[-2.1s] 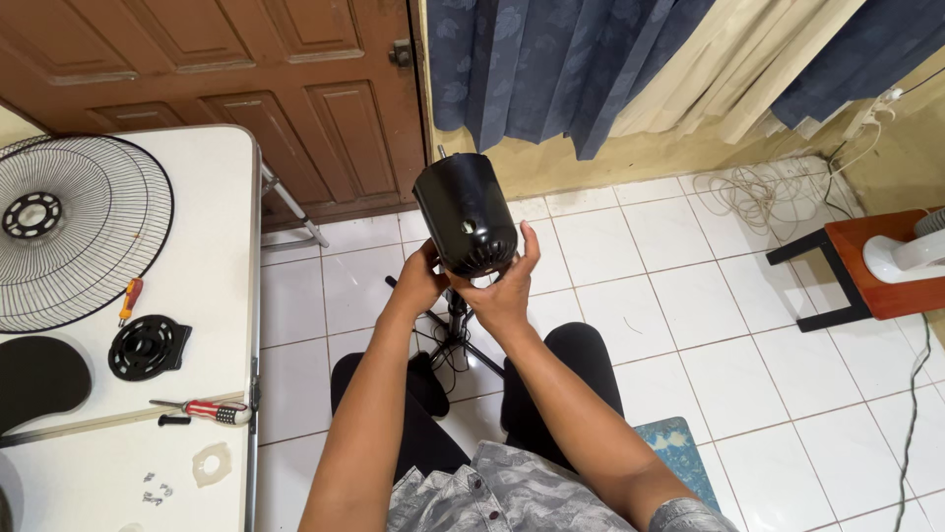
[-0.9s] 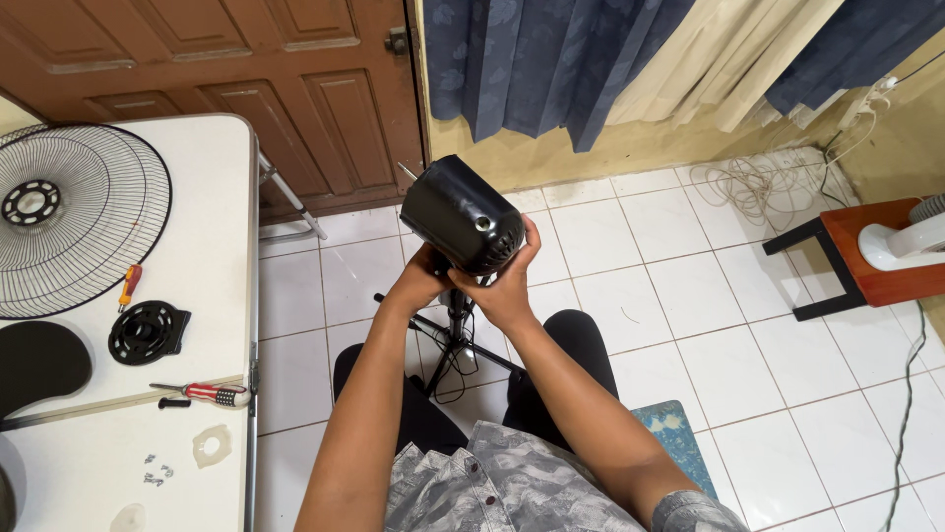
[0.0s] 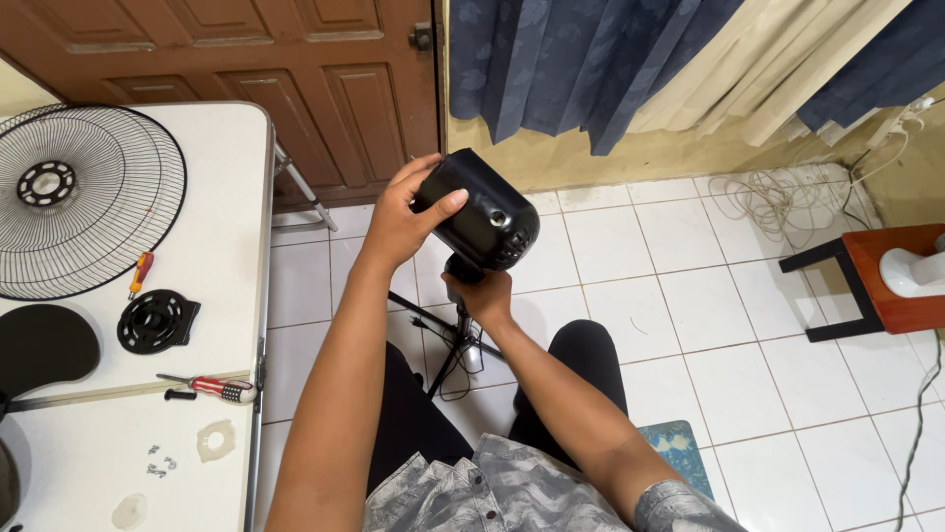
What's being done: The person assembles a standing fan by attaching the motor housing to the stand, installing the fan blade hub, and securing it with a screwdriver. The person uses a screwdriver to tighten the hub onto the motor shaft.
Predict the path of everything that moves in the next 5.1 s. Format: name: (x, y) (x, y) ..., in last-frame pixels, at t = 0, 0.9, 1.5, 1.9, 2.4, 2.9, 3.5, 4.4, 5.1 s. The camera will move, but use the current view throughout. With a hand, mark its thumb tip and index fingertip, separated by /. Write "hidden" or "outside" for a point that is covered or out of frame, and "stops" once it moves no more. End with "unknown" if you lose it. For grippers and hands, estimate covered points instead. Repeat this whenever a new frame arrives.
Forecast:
black fan motor housing on stand: (478, 216) (483, 185) (474, 165) (470, 179) (483, 183) (488, 179) stops
left hand: (463, 196)/(454, 175) (468, 203)/(429, 191) (473, 201)/(396, 139) (467, 241)/(445, 163) (466, 230)/(463, 157) (462, 231)/(470, 149) (468, 222)/(469, 149) (468, 227)/(464, 128) (470, 223)/(463, 128)
right hand: (446, 276)/(456, 266) (457, 257)/(477, 215) (460, 237)/(481, 205) (481, 259)/(464, 223) (477, 253)/(468, 218) (539, 238)/(542, 148) (505, 219)/(523, 146) (507, 226)/(500, 141) (506, 220)/(514, 144)

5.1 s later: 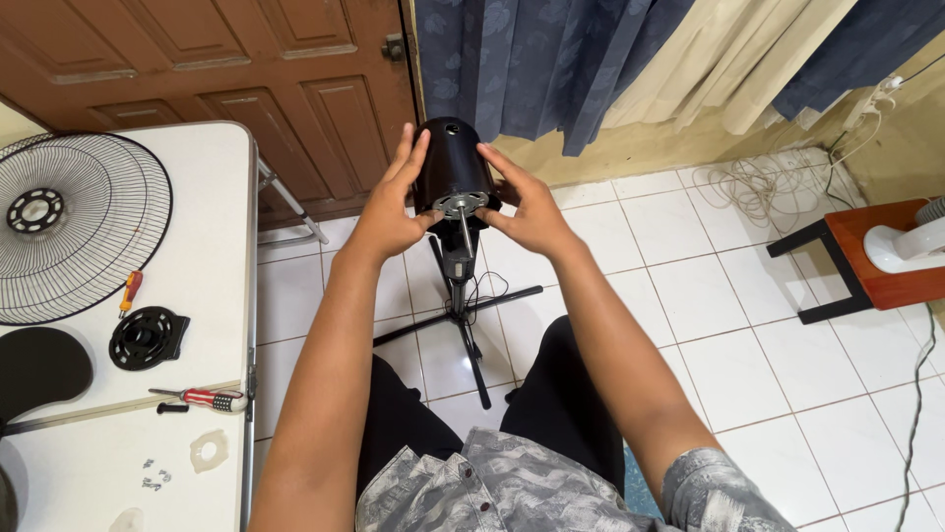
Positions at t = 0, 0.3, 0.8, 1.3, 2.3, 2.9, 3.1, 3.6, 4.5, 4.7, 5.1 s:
round black slotted motor cover plate: (146, 338) (146, 338) (146, 338) (146, 338) (146, 338) (146, 338) (146, 338) (146, 338) (143, 324) (132, 337) (126, 407)
left hand: (443, 222)/(429, 130) (443, 228)/(404, 144) (433, 250)/(395, 191) (423, 255)/(397, 208) (268, 396)/(256, 375) (191, 457)/(183, 443) (171, 458)/(161, 446) (144, 413)/(124, 402) (139, 358)/(90, 346) (107, 376)/(62, 370) (97, 442)/(76, 432)
right hand: (478, 217)/(479, 143) (480, 227)/(498, 169) (510, 249)/(520, 211) (507, 254)/(515, 215) (310, 375)/(298, 361) (253, 400)/(240, 392) (244, 388)/(234, 379) (191, 347)/(187, 336) (167, 320)/(173, 293) (158, 330)/(164, 305) (149, 396)/(153, 371)

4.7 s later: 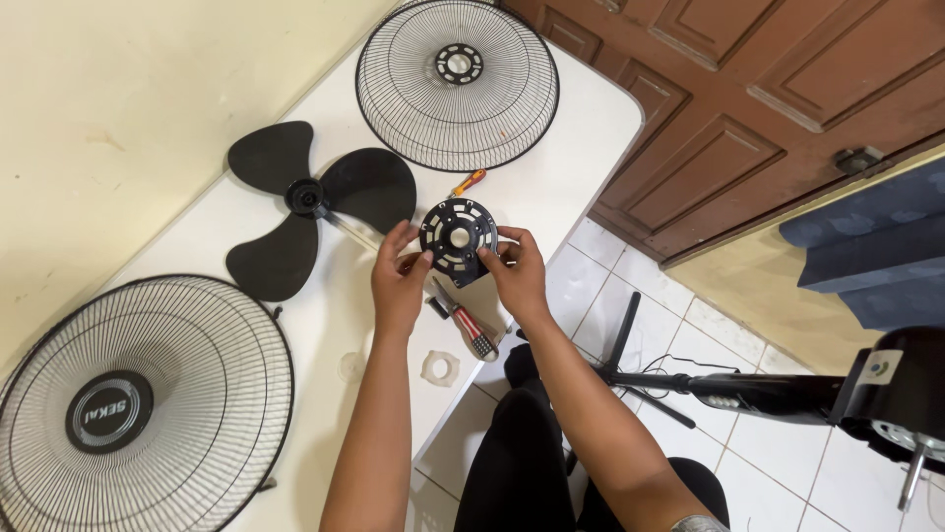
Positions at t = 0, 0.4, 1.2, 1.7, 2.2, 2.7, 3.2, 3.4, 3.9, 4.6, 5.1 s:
round black slotted motor cover plate: (459, 239) (422, 294) (349, 360) (385, 368) (507, 350) (667, 401) (806, 477) (839, 483) (869, 459) (881, 432) (878, 419)
left hand: (428, 257)/(406, 224) (394, 306)/(382, 280) (313, 373)/(299, 352) (347, 356)/(347, 347) (468, 327)/(474, 310) (640, 366)/(645, 348) (782, 455)/(787, 424) (807, 462)/(819, 429) (827, 435)/(846, 407) (840, 403)/(855, 378) (844, 402)/(851, 374)
right hand: (482, 252)/(497, 235) (449, 305)/(461, 285) (411, 321)/(411, 309) (423, 322)/(419, 314) (556, 344)/(545, 336) (717, 416)/(712, 400) (841, 500)/(841, 480) (883, 511)/(882, 488) (920, 488)/(921, 466) (932, 458)/(943, 445) (927, 440)/(935, 430)

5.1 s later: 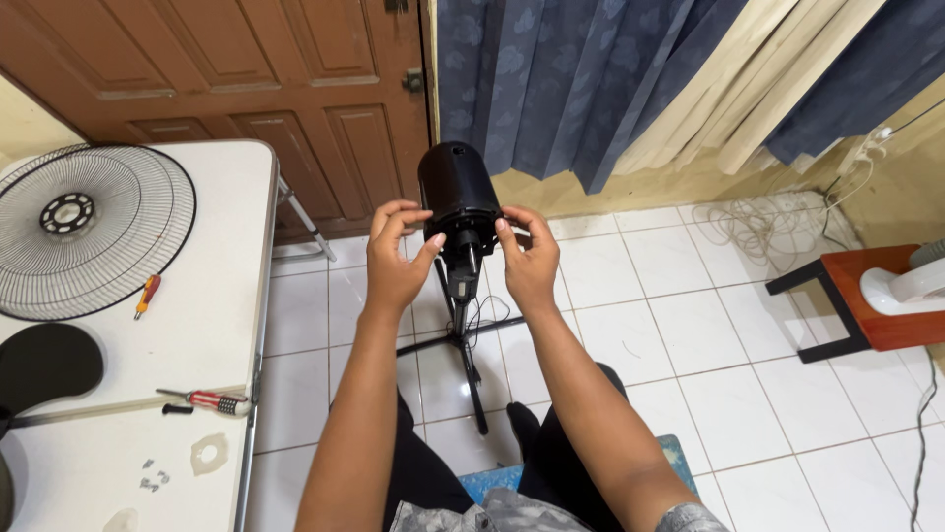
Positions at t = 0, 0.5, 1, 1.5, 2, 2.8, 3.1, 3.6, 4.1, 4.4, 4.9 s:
black fan motor housing on stand: (458, 189) (463, 190) (465, 195) (467, 201) (463, 203) (461, 205) (462, 203) (462, 204) (462, 206) (463, 213) (458, 213)
round black slotted motor cover plate: (465, 232) (470, 231) (475, 237) (477, 242) (472, 247) (470, 253) (470, 251) (468, 253) (470, 253) (468, 260) (463, 262)
left hand: (440, 238)/(429, 218) (476, 242)/(463, 160) (478, 244)/(467, 166) (478, 254)/(467, 169) (475, 253)/(463, 170) (474, 242)/(463, 171) (474, 244)/(463, 173) (471, 244)/(462, 172) (462, 251)/(461, 178) (463, 262)/(459, 183) (461, 259)/(457, 184)
right hand: (500, 221)/(502, 211) (497, 221)/(502, 211) (508, 227)/(512, 218) (506, 225)/(511, 211) (476, 225)/(478, 191) (481, 227)/(477, 204) (479, 229)/(480, 204) (475, 232)/(476, 205) (494, 267)/(481, 160) (489, 265)/(467, 165) (479, 275)/(478, 181)

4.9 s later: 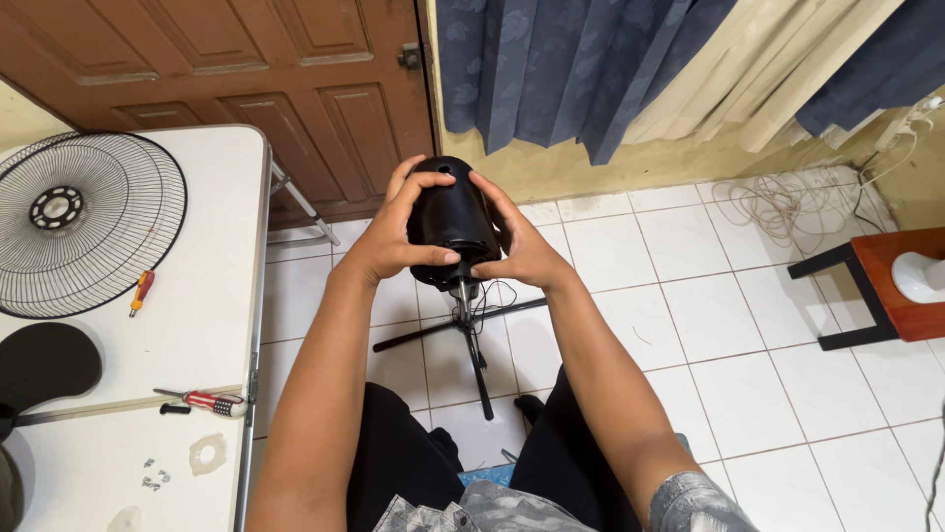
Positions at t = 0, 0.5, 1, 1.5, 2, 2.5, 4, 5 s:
left hand: (453, 263)/(448, 181) (462, 267)/(450, 182) (458, 263)/(456, 188) (461, 266)/(461, 171) (461, 290)/(433, 171) (458, 280)/(451, 170) (451, 269)/(435, 257) (451, 272)/(447, 163)
right hand: (473, 278)/(472, 176) (489, 258)/(494, 231) (481, 254)/(492, 235) (485, 276)/(464, 152) (493, 265)/(467, 161) (472, 269)/(456, 161) (457, 232)/(469, 160) (478, 266)/(461, 162)

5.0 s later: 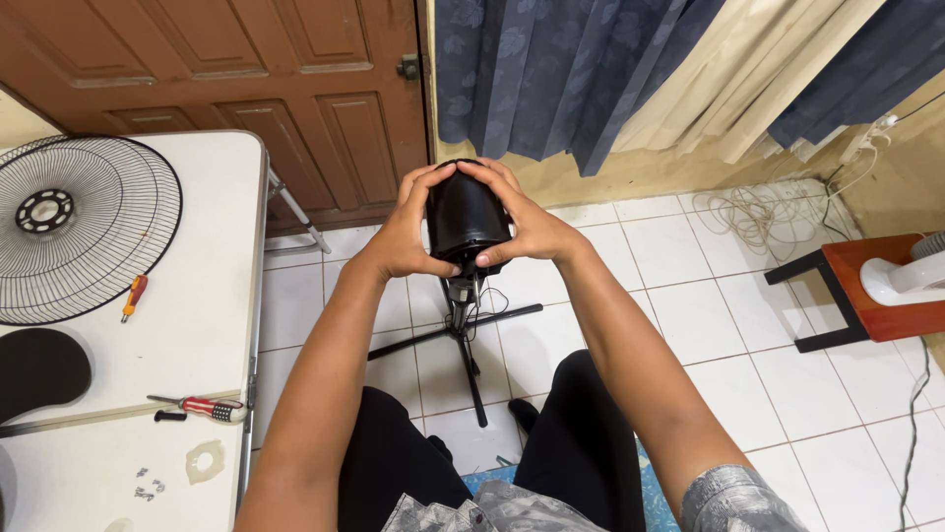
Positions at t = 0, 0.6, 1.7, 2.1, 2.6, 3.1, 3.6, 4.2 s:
left hand: (455, 274)/(453, 167) (454, 270)/(447, 169) (467, 260)/(448, 171) (465, 256)/(450, 173) (462, 251)/(446, 169) (476, 263)/(470, 172) (477, 266)/(472, 179) (455, 303)/(440, 178)
right hand: (483, 267)/(467, 167) (478, 262)/(457, 170) (475, 258)/(459, 172) (476, 252)/(461, 172) (485, 261)/(494, 182) (478, 270)/(485, 185) (487, 271)/(468, 164) (502, 264)/(465, 166)

